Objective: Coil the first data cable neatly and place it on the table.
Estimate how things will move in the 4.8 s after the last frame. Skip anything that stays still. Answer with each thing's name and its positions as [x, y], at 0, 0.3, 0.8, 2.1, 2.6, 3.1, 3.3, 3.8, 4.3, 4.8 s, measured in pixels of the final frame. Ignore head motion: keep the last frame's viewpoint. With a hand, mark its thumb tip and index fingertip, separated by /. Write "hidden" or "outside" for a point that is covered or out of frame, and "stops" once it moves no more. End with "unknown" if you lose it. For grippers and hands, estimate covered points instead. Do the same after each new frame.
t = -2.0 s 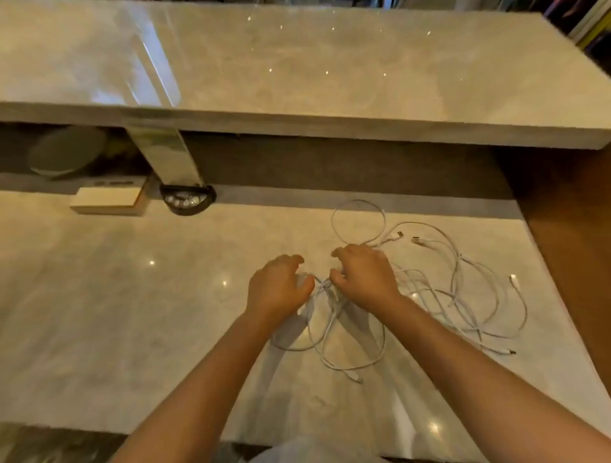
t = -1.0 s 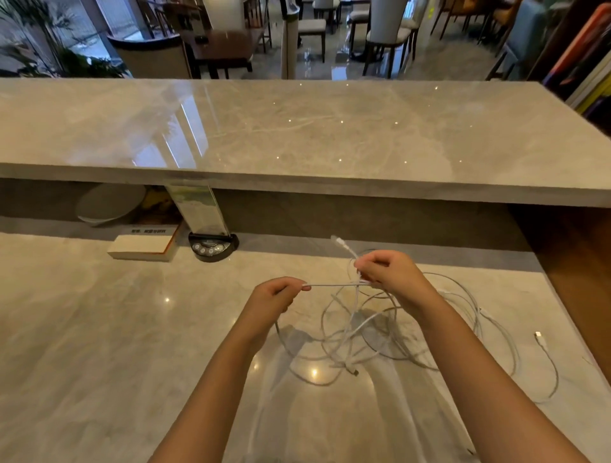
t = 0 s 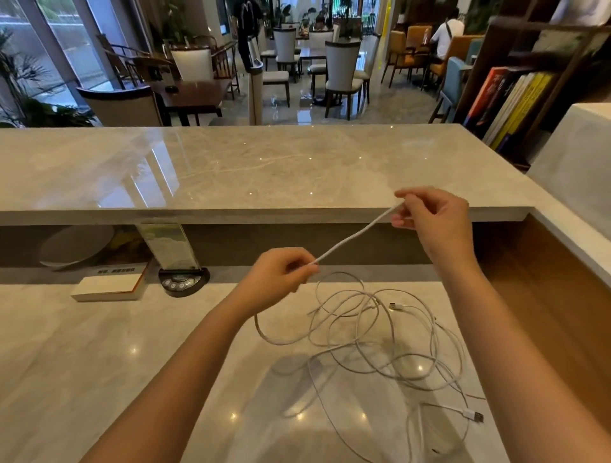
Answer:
white data cable: [310, 272] [292, 240] [323, 284] [351, 283] [366, 285] [329, 239] [269, 247] [301, 260] [302, 306] [310, 314]
left hand: [315, 268]/[321, 273] [244, 222]/[262, 224] [327, 254]/[341, 263] [331, 267]/[349, 266] [337, 275]/[353, 287] [296, 221]/[311, 220] [238, 227]/[248, 228] [243, 256]/[254, 254] [274, 277]/[286, 275] [283, 286]/[299, 276]
right hand: [405, 197]/[396, 188] [398, 234]/[398, 230] [328, 268]/[319, 267] [361, 254]/[354, 239] [369, 255]/[368, 254] [338, 295]/[331, 297] [388, 291]/[392, 298] [418, 204]/[412, 198] [393, 351]/[385, 326] [359, 376]/[343, 377]

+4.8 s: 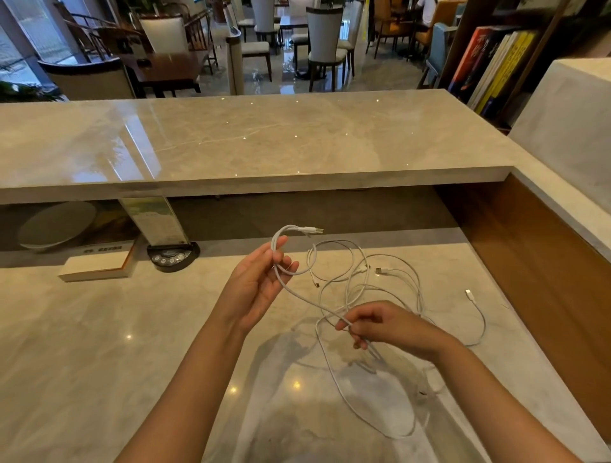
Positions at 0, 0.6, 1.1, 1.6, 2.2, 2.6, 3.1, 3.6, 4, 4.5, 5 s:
white data cable: [301, 272] [316, 279] [299, 274] [289, 267] [290, 272] [304, 284] [294, 281] [305, 271] [321, 290] [333, 284] [330, 277]
left hand: [274, 248]/[289, 238] [291, 269]/[306, 265] [290, 266]/[305, 259] [276, 260]/[285, 255] [264, 254]/[273, 253] [283, 269]/[293, 273] [286, 263]/[303, 257] [286, 261]/[300, 253] [301, 273]/[320, 270] [311, 270]/[325, 269] [310, 271]/[326, 267]
right hand: [350, 329]/[335, 331] [348, 247]/[370, 254] [301, 269]/[288, 260] [308, 298]/[290, 274] [352, 267]/[366, 276] [326, 231]/[343, 245] [292, 274]/[288, 264] [314, 261]/[323, 231] [326, 266]/[319, 273] [331, 256]/[314, 253] [329, 247]/[311, 246]

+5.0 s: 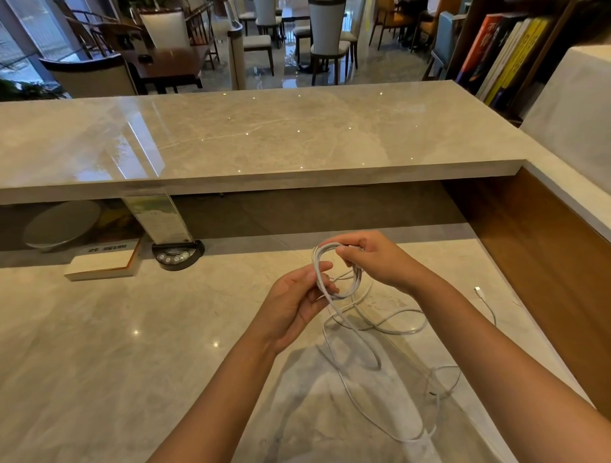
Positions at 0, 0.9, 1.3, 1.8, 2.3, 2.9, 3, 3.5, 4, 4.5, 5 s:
white data cable: [337, 277] [333, 267] [317, 250] [329, 273] [328, 272] [331, 279] [327, 278] [345, 281] [333, 280] [338, 298] [335, 282]
left hand: [317, 270]/[333, 267] [306, 255]/[322, 253] [293, 246]/[308, 241] [301, 262]/[317, 260] [303, 266]/[316, 262] [310, 271]/[323, 267] [304, 271]/[317, 267] [319, 264]/[338, 269] [310, 261]/[330, 268] [322, 274]/[339, 282] [320, 283]/[322, 262]
right hand: [336, 246]/[317, 244] [335, 242]/[327, 229] [354, 294]/[344, 301] [364, 279]/[340, 276] [359, 277]/[349, 284] [343, 273]/[332, 269] [354, 268]/[345, 261] [375, 265]/[360, 262] [336, 259]/[326, 252] [331, 271]/[337, 276] [344, 271]/[338, 268]

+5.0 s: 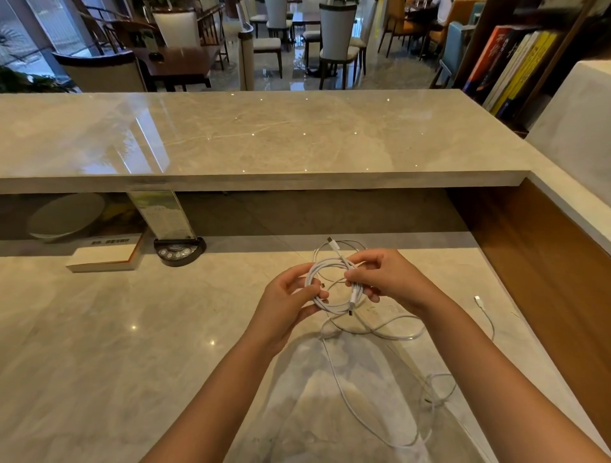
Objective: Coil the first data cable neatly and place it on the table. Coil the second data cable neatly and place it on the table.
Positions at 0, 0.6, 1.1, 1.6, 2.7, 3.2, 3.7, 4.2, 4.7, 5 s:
white data cable: [335, 284] [313, 298] [257, 336] [230, 376] [258, 370] stops
white data cable: [337, 368] [337, 368] [337, 368] [337, 368] [337, 368] [365, 396] [369, 331] [373, 321] [360, 303] [367, 326]
left hand: [319, 285]/[323, 264] [296, 289]/[304, 275] [247, 338]/[247, 317] [224, 380]/[225, 356] [389, 447]/[384, 436] [389, 440]/[388, 446] [349, 324]/[351, 326] [343, 332]/[353, 345] [349, 298]/[362, 294] [367, 314]/[388, 329]
right hand: [344, 274]/[338, 270] [335, 283]/[326, 273] [282, 322]/[277, 311] [262, 360]/[256, 350] [427, 415]/[416, 404] [444, 403]/[422, 391] [457, 344]/[447, 336] [467, 293]/[462, 300] [399, 349]/[384, 347] [382, 315]/[375, 311]

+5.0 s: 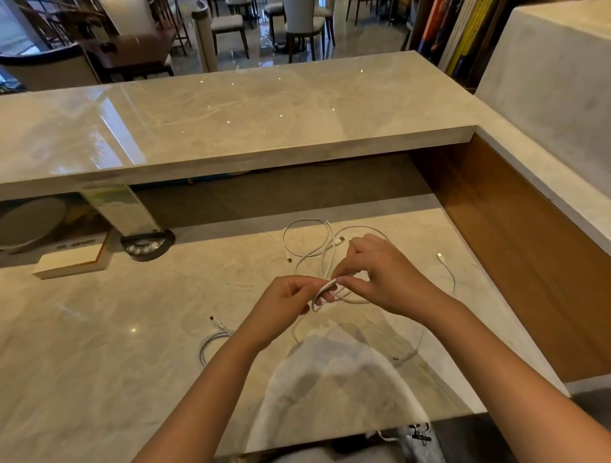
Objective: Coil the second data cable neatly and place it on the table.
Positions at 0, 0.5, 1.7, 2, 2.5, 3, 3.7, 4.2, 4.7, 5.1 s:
white data cable: [323, 291] [327, 286] [325, 265] [322, 258] [319, 262] [315, 252] [277, 246] [285, 261] [274, 259] [264, 255]
left hand: [320, 279]/[340, 291] [309, 268]/[327, 275] [296, 254]/[313, 261] [297, 251]/[312, 248] [295, 252]/[311, 256] [291, 247]/[300, 250] [243, 223]/[252, 224] [260, 245]/[269, 250] [260, 244]/[273, 245] [238, 241]/[248, 235]
right hand: [332, 278]/[327, 276] [331, 270]/[317, 261] [343, 230]/[349, 227] [336, 234]/[339, 231] [328, 231]/[316, 241] [331, 217]/[315, 224] [343, 293]/[346, 302] [328, 218]/[329, 231] [271, 261]/[270, 271] [282, 279]/[285, 301]

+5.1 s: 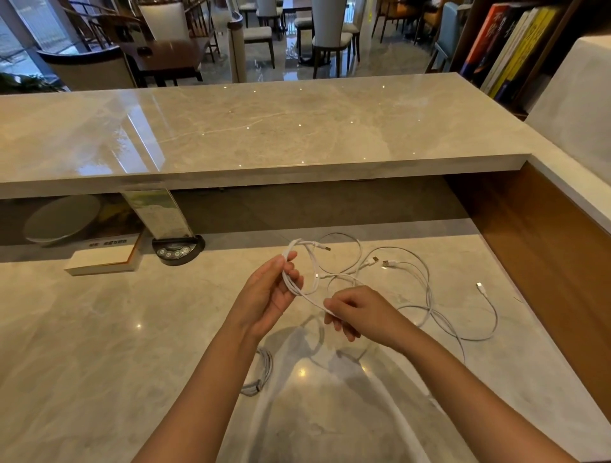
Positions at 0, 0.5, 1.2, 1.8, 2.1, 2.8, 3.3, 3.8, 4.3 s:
white data cable: [304, 273] [306, 285] [308, 286] [290, 271] [317, 283] [325, 283] [327, 291] [336, 295] [330, 300]
left hand: [282, 257]/[295, 253] [288, 265]/[292, 267] [301, 272]/[316, 270] [269, 263]/[279, 259] [294, 271]/[304, 268] [306, 274]/[313, 271] [305, 281]/[314, 279] [315, 277]/[328, 282] [313, 279]/[328, 281]
right hand: [327, 302]/[329, 325] [374, 296]/[390, 304] [318, 293]/[310, 281] [369, 304]/[365, 311] [372, 292]/[363, 279] [325, 304]/[331, 277] [418, 248]/[408, 248] [368, 283]/[347, 292] [331, 284]/[328, 286]

